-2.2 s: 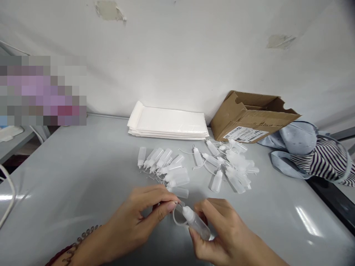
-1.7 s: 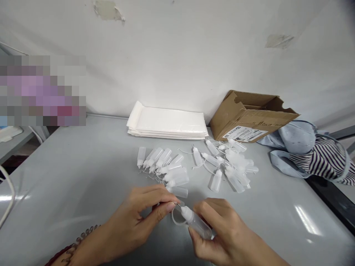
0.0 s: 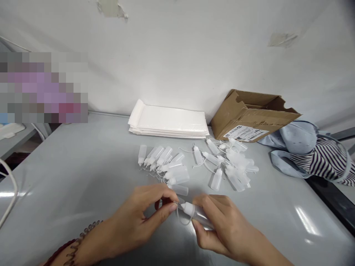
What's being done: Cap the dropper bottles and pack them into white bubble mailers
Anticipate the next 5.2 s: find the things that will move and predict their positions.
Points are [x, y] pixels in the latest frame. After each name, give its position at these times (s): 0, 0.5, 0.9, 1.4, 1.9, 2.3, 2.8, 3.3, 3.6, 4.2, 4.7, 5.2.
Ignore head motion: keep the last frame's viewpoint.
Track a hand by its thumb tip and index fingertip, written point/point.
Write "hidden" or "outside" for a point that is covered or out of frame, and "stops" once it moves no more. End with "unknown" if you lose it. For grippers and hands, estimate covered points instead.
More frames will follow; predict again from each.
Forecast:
translucent dropper bottle with tethered cap: [197, 214] [198, 215] [199, 216] [197, 220] [198, 216] [198, 216] [197, 220] [196, 221] [194, 210] [172, 158] stops
translucent dropper bottle with tethered cap: [198, 155] [198, 155] [198, 155] [198, 155] [198, 155] [198, 155] [198, 155] [198, 155] [198, 155] [198, 155] [196, 156] [191, 159]
left hand: [174, 203]/[177, 209] [173, 205]/[179, 209] [174, 207]/[177, 212] [175, 211]/[175, 219] [174, 209]/[178, 211] [174, 206]/[174, 213] [174, 210]/[175, 218] [175, 213]/[178, 221] [172, 203]/[176, 209] [159, 169]/[159, 166] [141, 154]/[143, 154] [152, 164]/[153, 164]
right hand: [197, 216]/[194, 215] [197, 217]/[194, 215] [198, 219]/[195, 217] [195, 219]/[193, 219] [195, 218]/[193, 217] [195, 218]/[193, 217] [195, 220]/[192, 219] [194, 221]/[193, 223] [196, 210]/[196, 209] [214, 176]/[224, 186] [215, 179]/[223, 189] [210, 181]/[217, 187]

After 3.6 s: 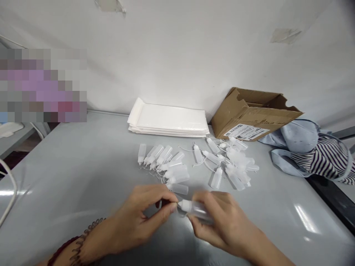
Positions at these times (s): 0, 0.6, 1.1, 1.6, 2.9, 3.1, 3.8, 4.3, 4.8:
translucent dropper bottle with tethered cap: [194, 209] [172, 157] stops
translucent dropper bottle with tethered cap: [217, 177] [217, 178] [220, 176] [212, 179] [192, 191] [191, 193] [192, 194] [195, 194] [195, 199]
translucent dropper bottle with tethered cap: [212, 157] [212, 157] [209, 156] [206, 154] stops
translucent dropper bottle with tethered cap: [198, 154] [198, 154] [196, 155] [191, 159] stops
left hand: [172, 202]/[176, 209] [159, 168]/[159, 165] [140, 154]/[143, 153] [151, 163]/[153, 163] [165, 187]/[177, 187] [165, 188]/[177, 187] [165, 189]/[177, 188] [167, 194]/[178, 191] [166, 197]/[181, 200]
right hand: [196, 210]/[196, 209] [214, 175]/[224, 185] [215, 178]/[222, 188] [210, 180]/[216, 186] [198, 201]/[190, 187] [199, 203]/[191, 188] [199, 203]/[191, 188] [202, 200]/[192, 191] [203, 204]/[193, 196]

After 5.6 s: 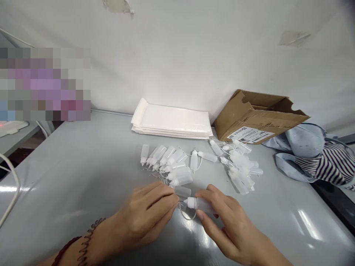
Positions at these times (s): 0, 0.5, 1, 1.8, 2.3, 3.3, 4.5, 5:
translucent dropper bottle with tethered cap: [200, 204] [200, 207] [201, 211] [202, 207] [201, 209] [177, 160] stops
translucent dropper bottle with tethered cap: [208, 157] [208, 157] [208, 157] [208, 157] [208, 157] [208, 157] [205, 183] [203, 198]
left hand: [172, 201]/[181, 205] [171, 205]/[181, 211] [172, 209]/[181, 216] [171, 204]/[182, 202] [174, 209]/[184, 212] [159, 176]/[161, 180] [176, 208]/[179, 207] [172, 200]/[180, 203]
right hand: [203, 211]/[195, 202] [200, 216]/[193, 207] [200, 219]/[193, 210] [205, 216]/[197, 203] [203, 217]/[194, 207] [207, 171]/[202, 165] [205, 190]/[209, 195] [208, 203]/[205, 206]

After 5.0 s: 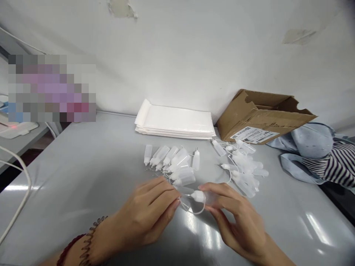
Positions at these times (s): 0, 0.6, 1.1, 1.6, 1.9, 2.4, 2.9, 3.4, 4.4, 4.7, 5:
translucent dropper bottle with tethered cap: [206, 197] [203, 203] [200, 202] [201, 204] [201, 207] [200, 208] [198, 205] [198, 208] [199, 201] [200, 207] [199, 207]
left hand: [176, 200]/[184, 202] [176, 203]/[185, 204] [176, 202]/[183, 204] [176, 204]/[185, 210] [179, 209]/[185, 212] [180, 209]/[185, 214] [175, 205]/[182, 211] [175, 208]/[182, 215] [173, 198]/[180, 202] [173, 202]/[183, 209] [172, 206]/[181, 214]
right hand: [211, 203]/[208, 205] [210, 210]/[207, 213] [209, 208]/[199, 203] [217, 208]/[198, 208] [219, 209]/[198, 214] [214, 210]/[196, 215] [208, 209]/[194, 210] [209, 212]/[193, 212] [202, 207]/[198, 197] [204, 214]/[197, 199] [204, 209]/[195, 198]

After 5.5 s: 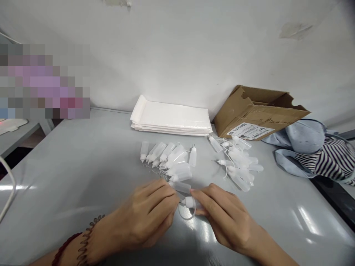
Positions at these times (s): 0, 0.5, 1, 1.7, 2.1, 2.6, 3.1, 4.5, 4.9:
translucent dropper bottle with tethered cap: [195, 202] [195, 201] [196, 199] [195, 201] [194, 199] [177, 160] [178, 166] stops
translucent dropper bottle with tethered cap: [192, 157] [192, 157] [192, 157] [192, 157] [192, 157] [192, 157] [197, 158] [210, 180] [196, 188]
left hand: [170, 204]/[177, 212] [173, 200]/[183, 202] [173, 201]/[182, 205] [172, 205]/[180, 213] [169, 198]/[177, 202] [156, 168]/[157, 171] [154, 171]/[154, 177] [177, 199]/[181, 196] [169, 189]/[177, 189]
right hand: [201, 207]/[191, 194] [200, 208]/[192, 193] [201, 205]/[192, 192] [202, 205]/[192, 194] [198, 205]/[191, 191] [192, 181]/[191, 161] [193, 180]/[193, 167] [213, 180]/[206, 176] [208, 188]/[196, 184]

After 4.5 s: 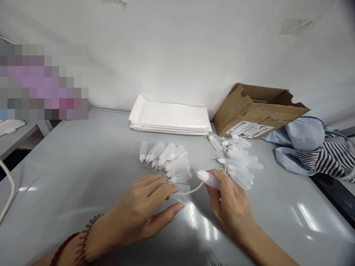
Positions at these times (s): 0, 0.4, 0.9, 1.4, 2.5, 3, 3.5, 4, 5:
translucent dropper bottle with tethered cap: [209, 180] [195, 187] [193, 191] [193, 192] [193, 191] [190, 193] [192, 195] [192, 194] [195, 199]
left hand: [177, 199]/[181, 195] [168, 189]/[177, 189] [169, 190]/[178, 189] [170, 191]/[179, 189] [169, 190]/[175, 190] [169, 194]/[173, 190] [169, 192]/[175, 192] [169, 195]/[175, 198] [173, 201]/[179, 205]
right hand: [212, 179]/[206, 176] [208, 188]/[195, 183] [209, 191]/[193, 186] [208, 191]/[194, 186] [210, 191]/[194, 183] [210, 197]/[193, 184] [210, 197]/[192, 185] [212, 195]/[193, 185] [208, 198]/[194, 196]

